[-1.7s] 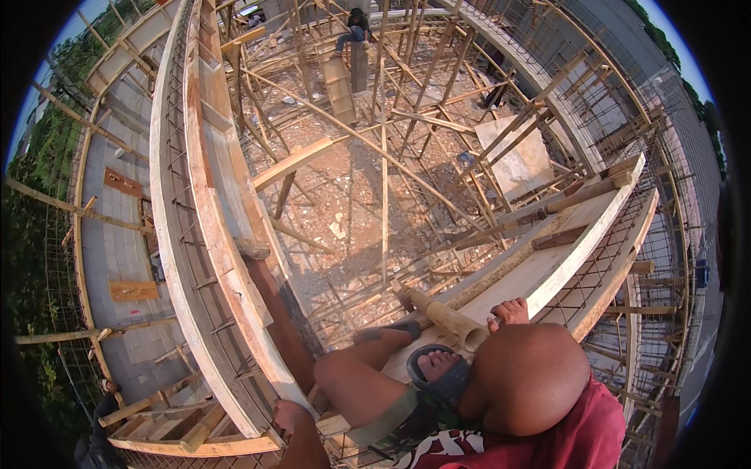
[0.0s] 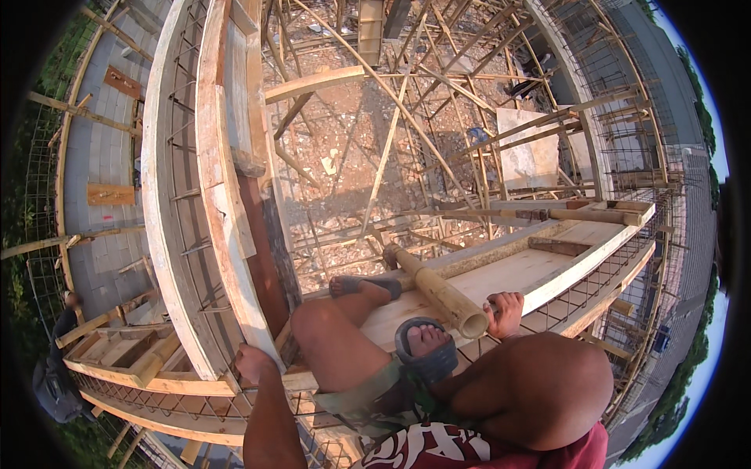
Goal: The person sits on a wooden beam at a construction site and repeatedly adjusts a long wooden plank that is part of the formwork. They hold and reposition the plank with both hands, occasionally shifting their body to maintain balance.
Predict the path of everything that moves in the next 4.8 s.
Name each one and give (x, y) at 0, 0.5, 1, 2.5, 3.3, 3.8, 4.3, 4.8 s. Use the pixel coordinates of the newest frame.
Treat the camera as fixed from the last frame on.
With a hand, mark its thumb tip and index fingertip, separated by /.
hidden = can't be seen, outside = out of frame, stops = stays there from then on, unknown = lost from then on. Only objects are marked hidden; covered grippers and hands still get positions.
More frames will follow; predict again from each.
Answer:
left hand: (240, 344)/(246, 347) (240, 344)/(246, 346) (241, 343)/(245, 345) (245, 345)/(251, 349) (254, 312)/(249, 318) (236, 319)/(234, 326) (231, 335)/(239, 340) (245, 336)/(249, 342)
right hand: (486, 307)/(490, 300) (486, 307)/(490, 300) (486, 307)/(491, 300) (481, 307)/(486, 298) (468, 304)/(475, 299) (464, 304)/(472, 298) (472, 304)/(477, 299) (481, 298)/(487, 295)

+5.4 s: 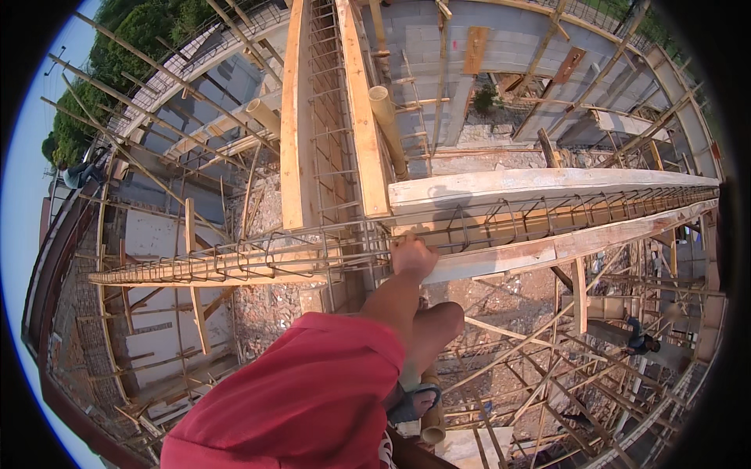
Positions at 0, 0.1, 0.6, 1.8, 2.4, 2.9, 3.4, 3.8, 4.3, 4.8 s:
left hand: (431, 246)/(419, 246) (437, 246)/(426, 245) (421, 238)/(411, 238) (415, 231)/(405, 228) (413, 232)/(403, 228) (420, 232)/(410, 231) (414, 221)/(403, 222) stops
right hand: (437, 421)/(435, 427) (439, 422)/(437, 429) (433, 448)/(427, 460) (442, 465)/outside (438, 460)/(438, 466) (434, 466)/outside outside outside outside outside

